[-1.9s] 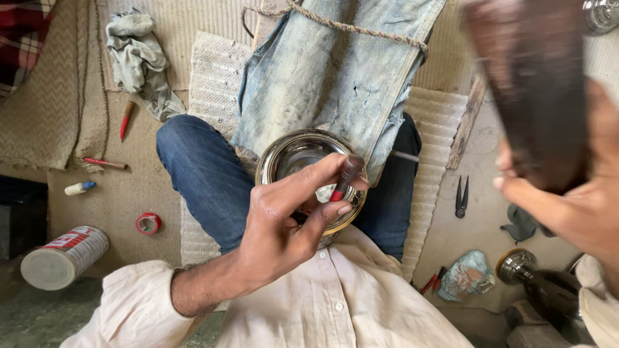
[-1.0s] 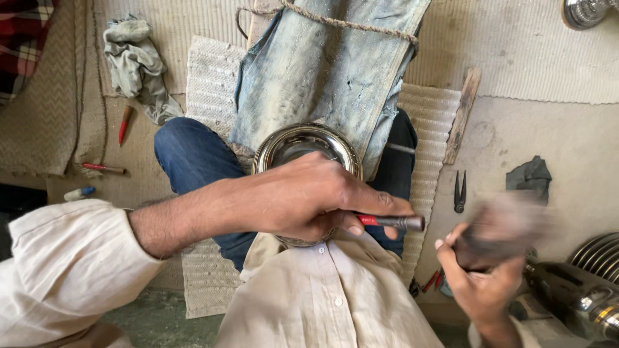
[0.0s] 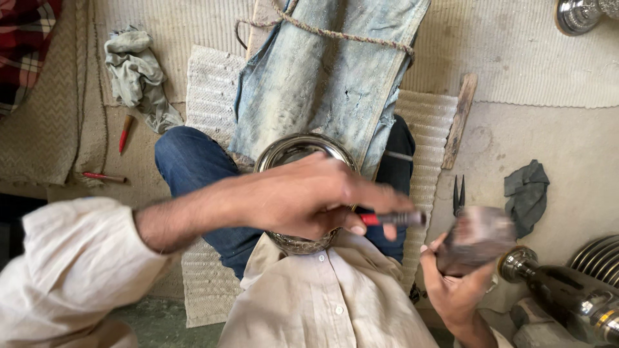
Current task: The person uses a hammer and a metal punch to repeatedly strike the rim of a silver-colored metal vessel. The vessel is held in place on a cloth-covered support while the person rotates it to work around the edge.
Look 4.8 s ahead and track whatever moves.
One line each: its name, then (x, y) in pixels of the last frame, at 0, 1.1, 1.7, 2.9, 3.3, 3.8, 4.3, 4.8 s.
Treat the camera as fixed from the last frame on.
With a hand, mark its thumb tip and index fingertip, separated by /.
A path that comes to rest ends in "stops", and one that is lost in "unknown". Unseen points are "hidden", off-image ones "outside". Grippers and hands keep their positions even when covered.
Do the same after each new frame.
red and dark metal punch: (380, 219) (347, 178) (332, 184) (367, 256) (367, 210) (366, 212) (358, 196) (327, 181)
dark wooden hammer stick: (474, 244) (443, 166) (441, 150) (516, 315) (483, 235) (514, 217) (451, 184) (437, 151)
left hand: (357, 234)/(420, 215) (344, 200)/(367, 147) (333, 203)/(340, 153) (335, 247)/(402, 259) (350, 225)/(402, 196) (348, 229)/(401, 204) (346, 213)/(384, 175) (324, 202)/(335, 152)
right hand: (431, 248)/(491, 229) (454, 211)/(471, 142) (472, 198)/(475, 116) (439, 260)/(469, 256) (449, 242)/(509, 230) (451, 240)/(474, 215) (457, 220)/(488, 163) (462, 199)/(452, 131)

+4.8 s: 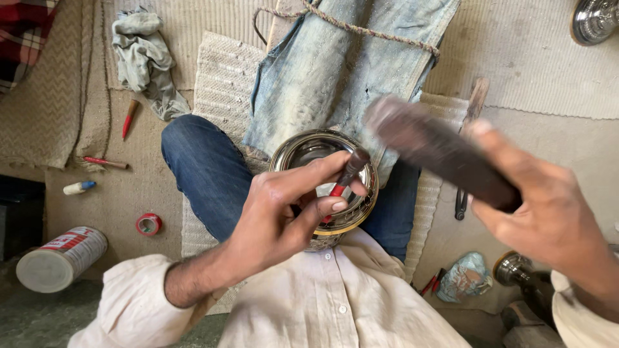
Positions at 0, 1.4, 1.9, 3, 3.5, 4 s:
red and dark metal punch: (342, 184) (352, 187) (364, 201) (374, 262) (379, 223) (378, 220)
dark wooden hammer stick: (447, 158) (541, 188) (584, 282) (493, 300) (561, 267) (464, 226)
left hand: (337, 204)/(353, 155) (349, 208)/(373, 155) (355, 221)/(398, 178) (342, 251)/(416, 266) (361, 240)/(424, 216) (362, 234)/(421, 209)
right hand: (467, 205)/(465, 139) (473, 233)/(510, 173) (532, 249)/(554, 257) (451, 256)/(482, 253) (479, 244)/(562, 239) (457, 244)/(492, 218)

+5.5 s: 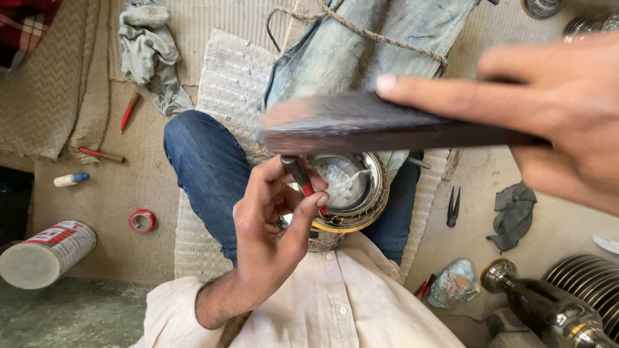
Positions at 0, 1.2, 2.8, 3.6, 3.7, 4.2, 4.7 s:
red and dark metal punch: (305, 186) (229, 134) (255, 144) (384, 177) (386, 178) (391, 182) (407, 188)
dark wooden hammer stick: (411, 124) (471, 156) hidden (485, 190) (540, 193) (462, 179) (486, 187)
left hand: (319, 196)/(299, 161) (253, 134)/(213, 122) (281, 151)/(248, 122) (387, 196)/(397, 142) (388, 196)/(400, 143) (389, 199)/(409, 148) (400, 206)/(437, 158)
right hand: (516, 128)/(414, 83) (443, 180)/(492, 152) (448, 134)/(441, 114) (475, 200)/(480, 175) (492, 219)/(513, 177) (489, 215)/(503, 166) (498, 228)/(518, 182)

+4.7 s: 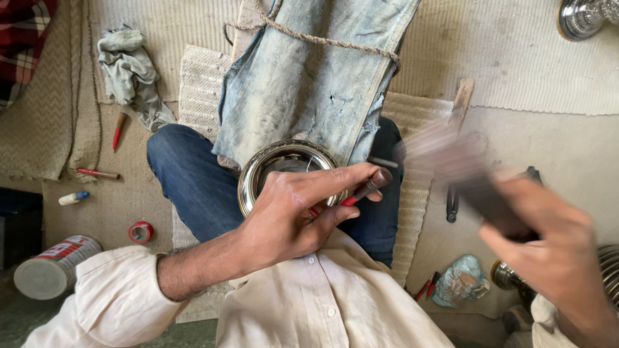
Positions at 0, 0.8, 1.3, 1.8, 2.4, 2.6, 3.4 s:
red and dark metal punch: (356, 197) (383, 220) (383, 240) (369, 191) (359, 196) (351, 189) (324, 196)
dark wooden hammer stick: (469, 184) (456, 231) (475, 255) (460, 233) (453, 181) (446, 163) (448, 119)
left hand: (354, 215)/(380, 165) (363, 235)/(418, 202) (367, 256)/(425, 236) (358, 214)/(399, 169) (350, 216)/(389, 170) (347, 209)/(374, 156) (327, 211)/(329, 165)
right hand: (486, 227)/(500, 177) (436, 255)/(478, 220) (424, 267)/(469, 249) (421, 255)/(458, 226) (445, 229)/(470, 167) (447, 217)/(464, 143) (482, 192)/(466, 105)

